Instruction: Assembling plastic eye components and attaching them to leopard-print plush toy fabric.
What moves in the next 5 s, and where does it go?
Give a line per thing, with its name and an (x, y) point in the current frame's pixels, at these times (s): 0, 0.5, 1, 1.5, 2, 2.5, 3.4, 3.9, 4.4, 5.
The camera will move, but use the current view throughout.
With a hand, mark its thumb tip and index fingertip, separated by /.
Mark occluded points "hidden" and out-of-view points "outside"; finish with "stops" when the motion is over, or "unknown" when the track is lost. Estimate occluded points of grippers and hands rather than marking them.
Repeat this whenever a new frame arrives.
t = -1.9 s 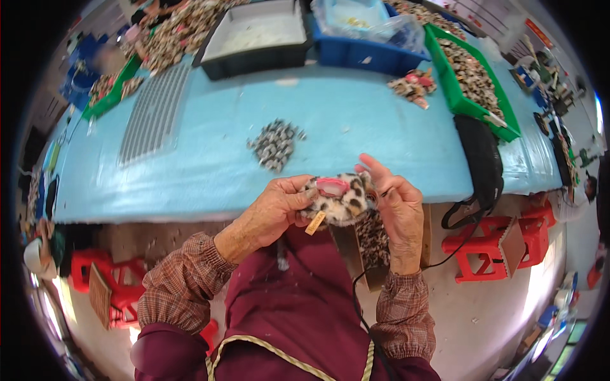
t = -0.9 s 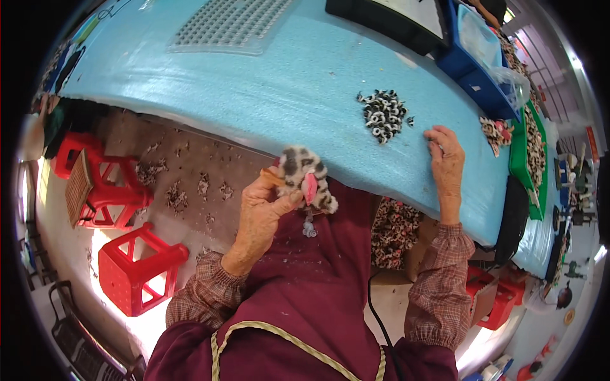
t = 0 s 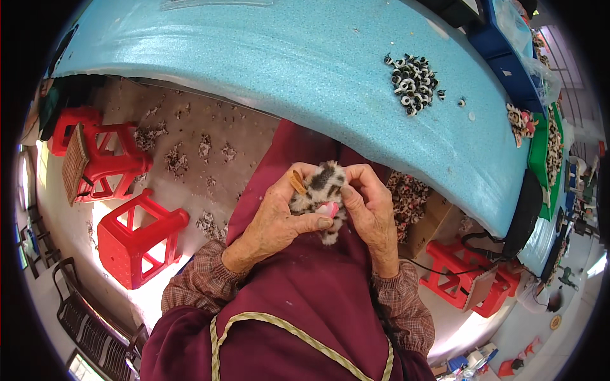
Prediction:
leopard-print plush piece with tan loop: (322, 198) (314, 203) (313, 185) (310, 219) (317, 221) (312, 220) (314, 216) (317, 208) (316, 210) (316, 203)
left hand: (334, 217)/(325, 178) (316, 198)/(308, 170) (308, 191)/(311, 168) (316, 217)/(308, 205) (311, 211)/(325, 200) (303, 195)/(309, 192) (303, 197)/(301, 188) (306, 198)/(300, 201) (302, 200)/(296, 208) (323, 222)/(306, 220)
right hand: (340, 187)/(342, 176) (322, 202)/(328, 194) (328, 200)/(336, 194) (321, 230)/(335, 207) (329, 221)/(334, 200) (315, 212)/(334, 196) (318, 212)/(320, 193) (328, 206)/(332, 197) (320, 204)/(328, 198) (326, 201)/(333, 199)

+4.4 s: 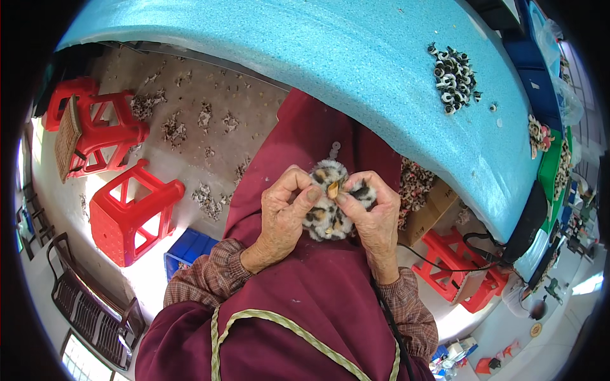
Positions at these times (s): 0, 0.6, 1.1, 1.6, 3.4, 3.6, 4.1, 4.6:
leopard-print plush piece with tan loop: (333, 201) (333, 192) (331, 201) (328, 198) (321, 216) (320, 216) (320, 219) (318, 222)
left hand: (320, 189)/(310, 197) (341, 215)/(321, 211) (327, 190)/(327, 171) (331, 194)/(327, 174) (320, 196)/(316, 183) (313, 196)/(315, 196) (315, 216)/(325, 200) (308, 205)/(325, 202)
right hand: (338, 195)/(347, 188) (342, 189)/(350, 188) (338, 202)/(341, 181) (338, 191)/(338, 180) (328, 213)/(333, 200) (331, 213)/(342, 204) (357, 201)/(354, 192) (341, 204)/(337, 201)

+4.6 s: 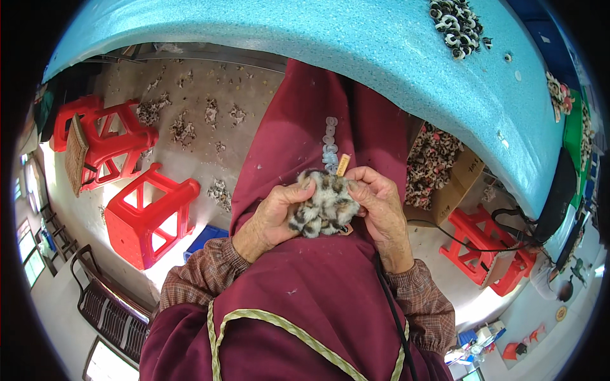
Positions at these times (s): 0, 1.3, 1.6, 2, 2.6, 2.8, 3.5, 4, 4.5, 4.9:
leopard-print plush piece with tan loop: (325, 204) (351, 201) (334, 198) (336, 183) (325, 180) (325, 178) (331, 180) (332, 185) (334, 191) (339, 187)
black and white plastic eye: (508, 57) (508, 57) (508, 57) (508, 57) (502, 60) (504, 59) (404, 173) (349, 182) (351, 190) (350, 195)
left hand: (311, 186)/(332, 182) (341, 184)/(353, 180) (328, 179)/(339, 171) (329, 162)/(339, 157) (318, 158)/(326, 153) (318, 159)/(325, 153) (321, 151)/(331, 150) (331, 165)/(336, 163) (339, 193)/(341, 180) (349, 206)/(347, 185)
right hand: (348, 182)/(345, 179) (366, 176)/(361, 173) (414, 185)/(414, 170) (523, 81)/(522, 69) (498, 66)/(494, 56) (497, 64)/(493, 53) (404, 182)/(401, 163) (353, 188)/(354, 175) (357, 193)/(356, 183) (357, 195)/(354, 187)

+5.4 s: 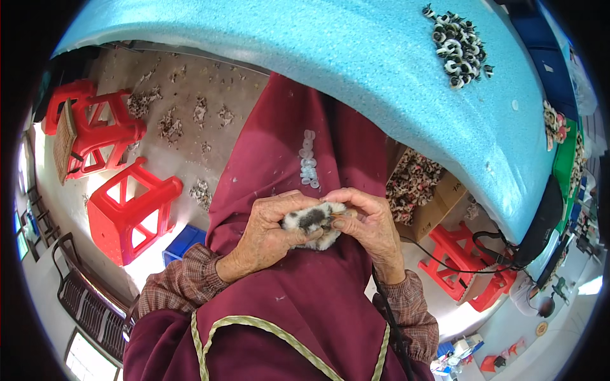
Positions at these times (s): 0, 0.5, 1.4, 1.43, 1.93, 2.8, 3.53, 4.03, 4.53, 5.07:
leopard-print plush piece with tan loop: (316, 223) (307, 265) (289, 252) (289, 253) (286, 246) (283, 246) (290, 255) (289, 254) (289, 253) (290, 248)
left hand: (320, 233)/(324, 208) (307, 264)/(316, 244) (280, 275)/(279, 262) (281, 275)/(280, 263) (284, 286)/(283, 281) (277, 288)/(280, 281) (283, 287)/(286, 286) (282, 291)/(282, 288) (282, 284)/(281, 281) (284, 289)/(285, 291)
right hand: (329, 222)/(326, 202) (327, 259)/(321, 229) (305, 282)/(304, 281) (305, 282)/(304, 281) (302, 285)/(305, 268) (307, 290)/(310, 283) (306, 295)/(307, 291) (310, 297)/(308, 289) (308, 297)/(305, 292) (310, 299)/(307, 297)

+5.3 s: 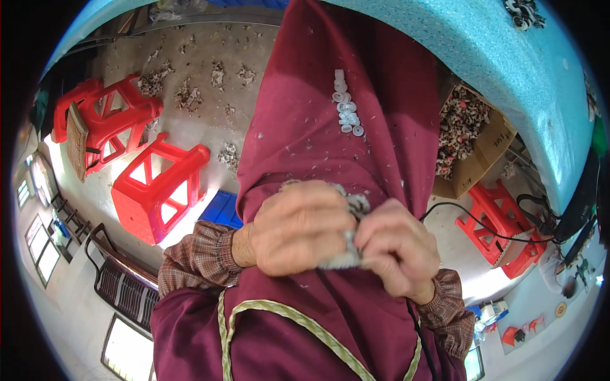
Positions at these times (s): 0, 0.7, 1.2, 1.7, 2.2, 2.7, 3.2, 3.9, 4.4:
leopard-print plush piece with tan loop: (343, 224) (346, 188) (354, 192) (365, 189) (368, 186) (370, 186) (373, 197) (369, 203) (353, 214)
black and white plastic eye: hidden (366, 194) (384, 198) (398, 185) (393, 204) (388, 196) hidden hidden hidden
left hand: (334, 255)/(339, 239) (359, 178)/(359, 162) (361, 182)/(366, 165) (365, 174)/(372, 164) (369, 173)/(371, 156) (375, 180)/(377, 159) (377, 210)/(389, 180) (373, 205)/(383, 184) (337, 251)/(356, 251)
right hand: (357, 257)/(362, 253) (369, 206)/(373, 183) (379, 209)/(381, 190) (391, 192)/(391, 178) (386, 211)/(394, 194) (385, 204)/(390, 186) (383, 204)/(392, 197) (391, 211)/(391, 202) (372, 253)/(376, 249)

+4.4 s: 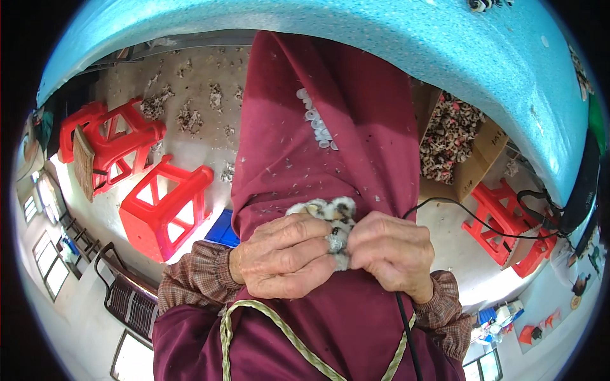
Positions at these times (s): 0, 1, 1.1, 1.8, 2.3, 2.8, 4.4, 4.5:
leopard-print plush piece with tan loop: (330, 225) (347, 231) (341, 227) (341, 240) (336, 239) (324, 220) (338, 203) (344, 201)
small translucent plastic washer: (545, 41) (545, 41) (545, 41) (344, 205) (337, 208) hidden hidden hidden
left hand: (318, 261)/(331, 260) (334, 222)/(350, 217) (331, 219)/(343, 212) (327, 241)/(343, 231) (325, 244)/(334, 222) (303, 209)/(320, 179) (333, 206)/(342, 187) (336, 209)/(348, 188)
right hand: (354, 262)/(355, 258) (565, 66)/(562, 57) (538, 44)/(536, 37) (344, 203)/(337, 192) (345, 207)/(333, 202) (340, 201)/(329, 194) (355, 191)/(356, 180) (357, 192)/(357, 181)

